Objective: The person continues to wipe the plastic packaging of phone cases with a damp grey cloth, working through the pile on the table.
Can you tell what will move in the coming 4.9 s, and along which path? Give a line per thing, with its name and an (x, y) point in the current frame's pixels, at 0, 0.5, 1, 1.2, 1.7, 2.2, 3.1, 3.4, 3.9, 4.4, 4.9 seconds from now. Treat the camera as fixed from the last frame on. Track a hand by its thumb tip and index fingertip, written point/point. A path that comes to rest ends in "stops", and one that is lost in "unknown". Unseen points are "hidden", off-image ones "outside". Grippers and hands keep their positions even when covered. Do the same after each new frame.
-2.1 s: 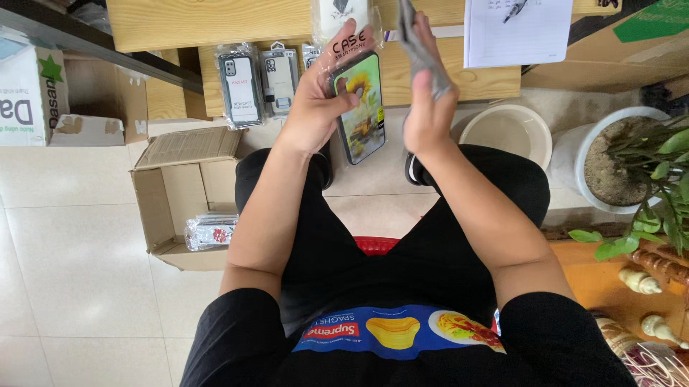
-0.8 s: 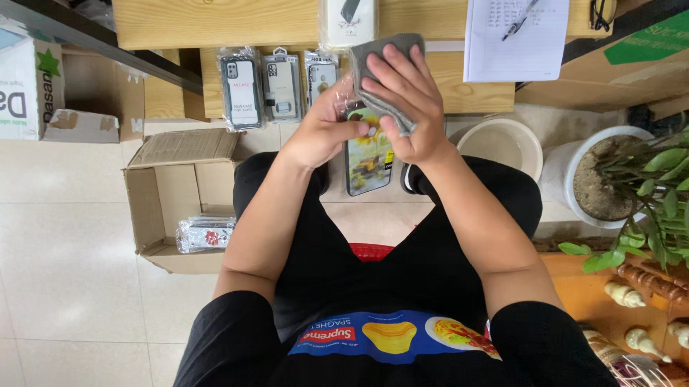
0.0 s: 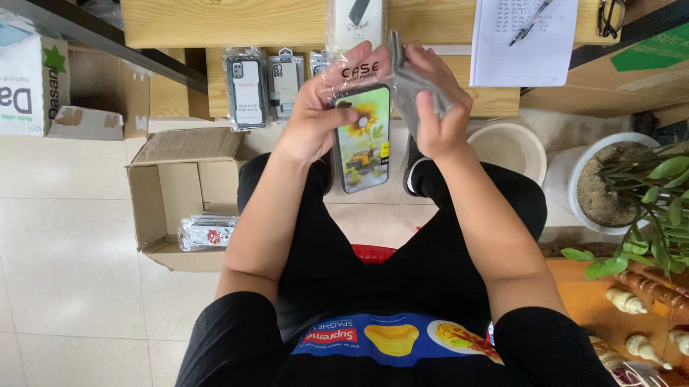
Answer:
sunflower phone case in plastic sleeve: (363, 129) (363, 145) (381, 133) (376, 125) (369, 152) (365, 137) (357, 112) (365, 142) (391, 139) (375, 156) (363, 169)
grey cloth: (412, 88) (367, 88) (412, 62) (427, 57) (385, 87) (388, 85) (409, 90) (369, 88) (417, 55) (392, 80) (384, 99)
left hand: (365, 120)/(369, 52) (381, 118)/(396, 100) (384, 131)/(395, 71) (377, 115)/(380, 56) (382, 125)/(385, 122) (368, 122)/(373, 58) (357, 115)/(358, 39) (388, 110)/(371, 39) (386, 145)/(404, 74) (375, 140)/(384, 118) (381, 141)/(392, 126)
right hand: (425, 94)/(414, 60) (366, 115)/(369, 74) (423, 67)/(406, 68) (423, 80)/(414, 48) (366, 147)/(349, 102) (397, 122)/(375, 91) (439, 74)/(437, 107) (373, 117)/(368, 79) (436, 60)/(418, 73) (389, 149)/(358, 103) (374, 166)/(343, 122)

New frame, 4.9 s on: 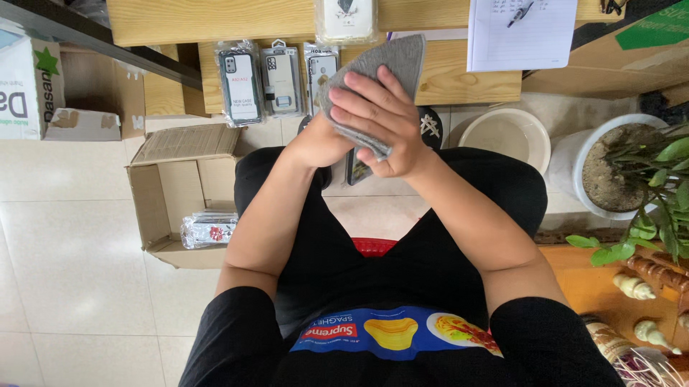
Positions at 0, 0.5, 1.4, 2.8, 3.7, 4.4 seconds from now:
sunflower phone case in plastic sleeve: (356, 161) (357, 126) (371, 133) (356, 106) (345, 71) (376, 37)
grey cloth: (374, 88) (399, 78) (387, 55) (381, 66) (393, 103) (372, 85)
left hand: (374, 132)/(385, 116) (352, 123)/(360, 41) (368, 126)/(373, 60) (354, 83)/(354, 49) (333, 60)/(333, 16) (314, 59)/(370, 40)
right hand: (364, 158)/(332, 114) (415, 97)/(395, 56) (387, 76)/(387, 33) (402, 92)/(374, 70) (406, 75)/(406, 73) (333, 142)/(336, 93)

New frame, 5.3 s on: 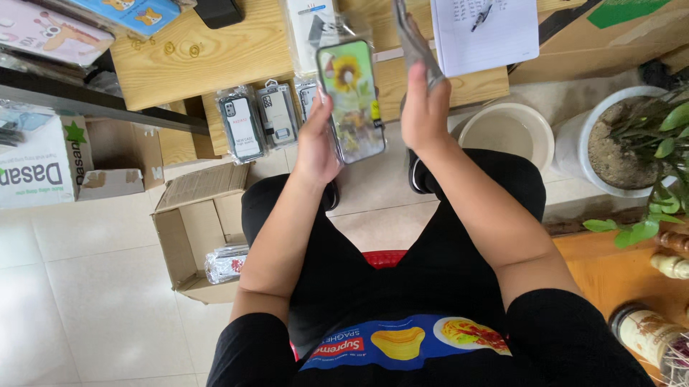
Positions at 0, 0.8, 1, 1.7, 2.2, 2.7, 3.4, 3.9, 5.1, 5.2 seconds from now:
sunflower phone case in plastic sleeve: (349, 92) (369, 142) (391, 123) (288, 64) (259, 71) (317, 78) (370, 135) (317, 84) (334, 93) (297, 82)
grey cloth: (417, 49) (364, 79) (393, 52) (362, 115) (350, 130) (368, 97) (373, 78) (376, 80) (409, 70) (392, 78)
left hand: (329, 101)/(345, 78) (347, 119)/(379, 95) (404, 154)/(403, 107) (318, 95)/(305, 80) (301, 90)/(300, 95) (320, 98)/(307, 75) (377, 139)/(379, 100) (327, 120)/(322, 83) (333, 114)/(333, 89) (292, 95)/(295, 73)
right hand: (417, 73)/(402, 40) (359, 109)/(357, 64) (399, 65)/(393, 29) (398, 92)/(371, 80) (377, 105)/(357, 103) (360, 112)/(361, 96) (372, 103)/(366, 54) (381, 120)/(372, 69) (443, 46)/(445, 34) (409, 91)/(392, 79)

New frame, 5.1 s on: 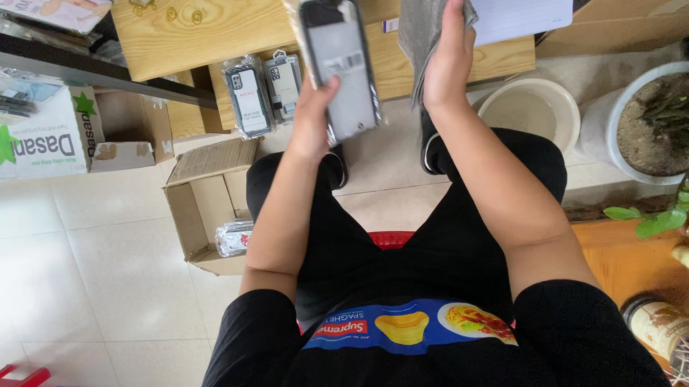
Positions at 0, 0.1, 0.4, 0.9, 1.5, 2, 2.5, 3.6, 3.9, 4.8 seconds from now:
sunflower phone case in plastic sleeve: (339, 62) (298, 50) (271, 48) (364, 76) (286, 43) (368, 74) (312, 45) (350, 61) (302, 56) (379, 73)
grey cloth: (422, 37) (403, 45) (337, 109) (399, 36) (344, 96) (411, 31) (373, 72) (409, 49) (325, 125) (415, 38)
left hand: (337, 85)/(339, 57) (292, 64)/(297, 39) (237, 58)/(282, 25) (342, 91)/(363, 71) (251, 53)/(275, 25) (345, 85)/(362, 61) (284, 54)/(323, 33) (344, 74)/(341, 33) (281, 57)/(284, 19) (381, 104)/(382, 51)
right hand: (461, 6)/outside (420, 59)/(403, 46) (341, 133)/(333, 93) (398, 56)/(399, 6) (345, 123)/(341, 83) (407, 51)/outside (357, 127)/(341, 75) (430, 44)/(417, 25) (329, 151)/(314, 110) (453, 30)/(409, 13)

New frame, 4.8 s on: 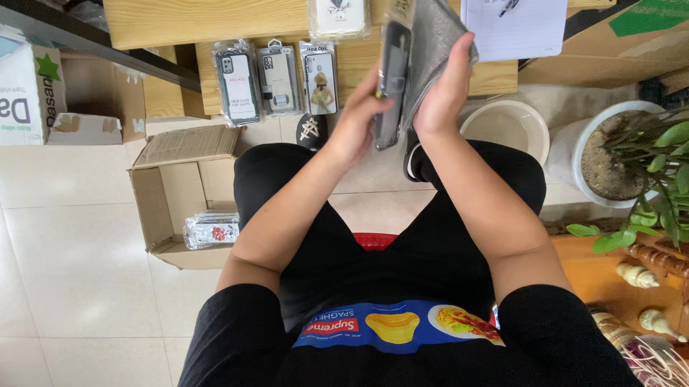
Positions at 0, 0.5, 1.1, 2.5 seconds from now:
sunflower phone case in plastic sleeve: (393, 77) (339, 47) (406, 101) (345, 48)
grey cloth: (433, 48) (355, 94) (424, 21) (412, 52)
left hand: (391, 108)/(397, 56) (317, 66)/(362, 47) (410, 130)/(417, 100) (309, 47)/(348, 39)
right hand: (473, 46)/(428, 23) (331, 144)/(322, 90) (431, 27)/outside (417, 89)/(412, 32)

